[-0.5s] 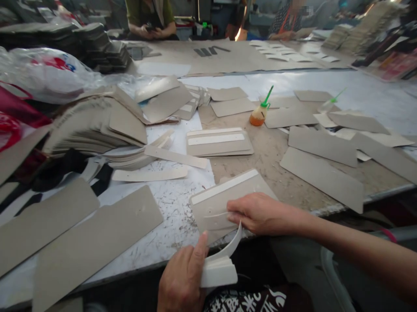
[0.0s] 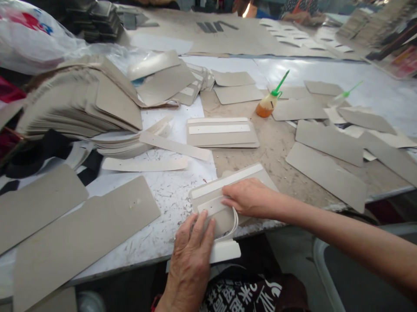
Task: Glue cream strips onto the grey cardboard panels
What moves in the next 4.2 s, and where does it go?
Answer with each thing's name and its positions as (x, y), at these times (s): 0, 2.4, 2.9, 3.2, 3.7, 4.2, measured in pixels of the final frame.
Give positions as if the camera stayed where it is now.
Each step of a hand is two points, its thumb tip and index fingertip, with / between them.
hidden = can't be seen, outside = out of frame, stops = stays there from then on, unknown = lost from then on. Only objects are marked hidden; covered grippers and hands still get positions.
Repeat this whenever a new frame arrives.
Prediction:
bundle of cream strips: (215, 253) hidden hidden hidden (221, 243) (221, 242)
cream strip: (225, 211) (239, 193) (238, 193) (234, 194) (245, 190) (232, 196)
right hand: (225, 201)/(230, 201) (269, 180)/(265, 176) (268, 181)/(265, 177) (270, 181)/(268, 175) (199, 195)/(193, 172) (262, 181)/(265, 174)

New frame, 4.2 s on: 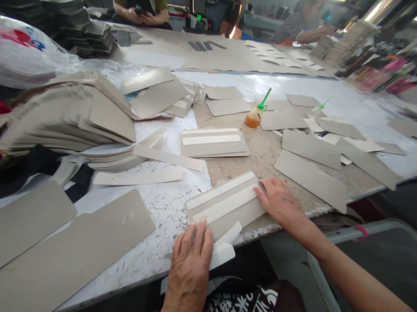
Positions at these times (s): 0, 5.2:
bundle of cream strips: (218, 253) (131, 258)
grey cardboard panel: (227, 206) (208, 242)
cream strip: (227, 205) (210, 235)
left hand: (202, 249)/(211, 231) (169, 242)/(161, 239)
right hand: (254, 188)/(257, 182) (257, 221)/(244, 216)

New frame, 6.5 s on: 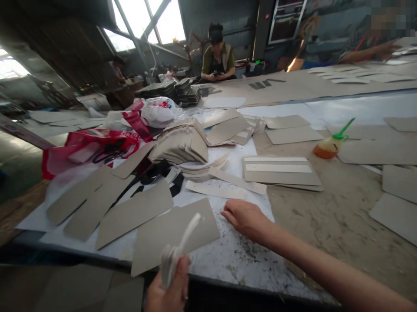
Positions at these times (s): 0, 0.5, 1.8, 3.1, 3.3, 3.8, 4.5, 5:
bundle of cream strips: (171, 264) (120, 283) (216, 294) (224, 309) (226, 298) (228, 272) (227, 270) (231, 269)
grey cardboard panel: (173, 236) (175, 235) (265, 250) stops
cream strip: hidden hidden (246, 253) (297, 255) (244, 239) (254, 236) (267, 231) (269, 230)
left hand: (183, 255)/(184, 267) (142, 269)/(139, 273) (240, 294)/(247, 306) outside (213, 283)/(228, 262) (211, 261)/(225, 246) (212, 258)/(225, 246) (214, 259)/(228, 249)
right hand: (224, 214)/(228, 217) (211, 233)/(217, 225) (261, 265)/(244, 252) (281, 244)/(292, 265) (247, 235)/(259, 247) (241, 223)/(251, 232) (230, 227)/(238, 234) (229, 226)/(236, 231)

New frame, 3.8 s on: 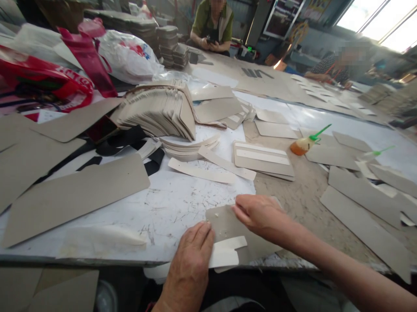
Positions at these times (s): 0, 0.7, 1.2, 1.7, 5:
cream strip: (249, 220) (256, 214) (259, 213) (255, 212) (238, 207)
right hand: (234, 207)/(241, 216) (219, 211)/(225, 218) (219, 210)/(222, 215) (220, 211)/(223, 215) (267, 199)/(270, 200)

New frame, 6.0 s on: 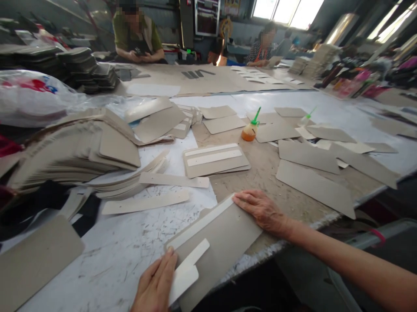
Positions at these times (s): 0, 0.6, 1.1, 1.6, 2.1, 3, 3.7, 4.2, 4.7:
bundle of cream strips: hidden (164, 275) (208, 254) (242, 238) (224, 230) outside outside outside outside
cream strip: (147, 204) (147, 204) (147, 204) (147, 204) (147, 204) (144, 208) outside (213, 246) (212, 244)
right hand: (249, 207)/(234, 200) (250, 208)/(235, 201) (254, 210)/(238, 200) (244, 216)/(233, 206) (250, 214)/(236, 206) (168, 204)/(168, 206) outside (203, 249)/(212, 247) (203, 246)/(212, 244)

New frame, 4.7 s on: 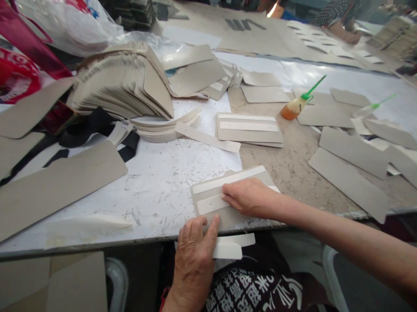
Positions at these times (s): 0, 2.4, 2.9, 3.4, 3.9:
bundle of cream strips: (220, 249) hidden hidden hidden (224, 239)
cream strip: (235, 197) (236, 193) (236, 192) (233, 194) (249, 190)
right hand: (224, 197)/(231, 199) (268, 183)/(267, 177) (268, 183)/(266, 177) (238, 178)/(240, 152) (197, 193)/(186, 175)

